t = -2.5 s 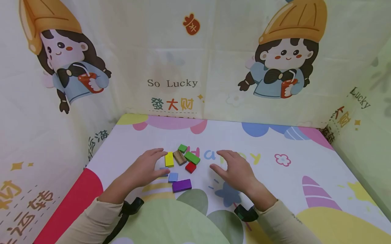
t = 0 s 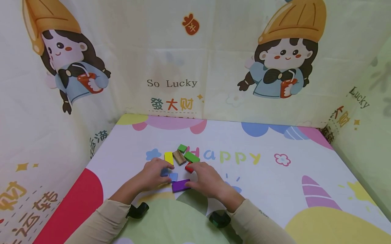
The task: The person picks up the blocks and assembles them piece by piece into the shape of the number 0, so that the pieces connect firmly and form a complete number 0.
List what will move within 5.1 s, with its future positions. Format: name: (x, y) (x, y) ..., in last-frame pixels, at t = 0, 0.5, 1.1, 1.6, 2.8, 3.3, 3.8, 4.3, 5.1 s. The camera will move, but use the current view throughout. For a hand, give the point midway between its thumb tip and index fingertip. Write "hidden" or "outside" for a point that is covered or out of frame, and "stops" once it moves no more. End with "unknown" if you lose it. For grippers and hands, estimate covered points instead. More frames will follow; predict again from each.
left hand: (171, 177) (171, 179) (171, 180) (170, 181) (173, 183) (172, 183) (172, 183) (171, 184) (169, 185)
right hand: (184, 178) (182, 181) (181, 185) (182, 186) (184, 186) (184, 186) (184, 186) (184, 187) (180, 193)

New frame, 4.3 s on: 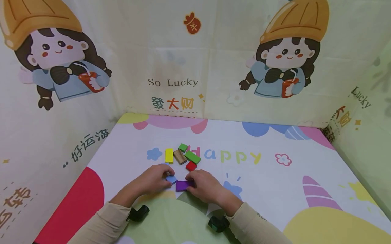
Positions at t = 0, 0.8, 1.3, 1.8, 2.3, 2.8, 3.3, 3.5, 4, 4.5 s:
purple rectangular block: (185, 186) (181, 191) (181, 191) (179, 193) (178, 195) (176, 198) stops
light blue square block: (172, 180) (169, 180) (168, 181) (167, 182) (166, 183) (165, 185) stops
left hand: (172, 183) (170, 184) (168, 184) (166, 185) (166, 187) stops
right hand: (185, 187) (181, 193) (181, 193) (179, 195) (178, 197) (175, 200) stops

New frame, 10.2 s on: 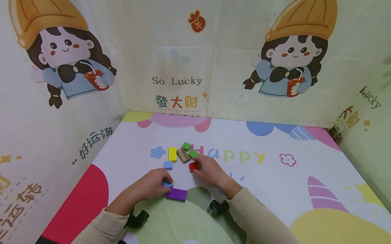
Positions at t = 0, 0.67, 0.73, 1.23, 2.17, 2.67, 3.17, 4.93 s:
red square block: (194, 167) (192, 167) (192, 167) (192, 169) (192, 168) (192, 169) (192, 172) (192, 180)
right hand: (192, 167) (192, 168) (192, 168) (191, 170) (191, 170) (192, 171) (191, 173) (190, 183)

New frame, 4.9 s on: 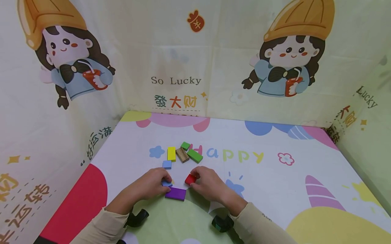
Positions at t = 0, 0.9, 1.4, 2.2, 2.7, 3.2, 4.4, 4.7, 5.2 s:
right hand: (189, 182) (189, 185) (188, 186) (187, 188) (187, 188) (186, 188) (191, 174) (195, 163) (197, 157)

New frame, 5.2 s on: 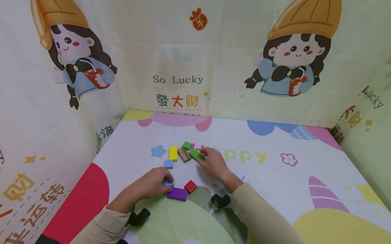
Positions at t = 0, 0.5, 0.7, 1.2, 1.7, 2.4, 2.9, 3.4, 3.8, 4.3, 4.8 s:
long green rectangular block: (197, 155) (198, 156) (198, 156) (196, 156) (197, 157) (197, 157) (198, 159) (197, 161) (197, 164) (195, 167) (194, 168)
right hand: (199, 157) (200, 157) (199, 158) (199, 156) (197, 156) (198, 157) (199, 159) (199, 162) (199, 164) (198, 168) (196, 170)

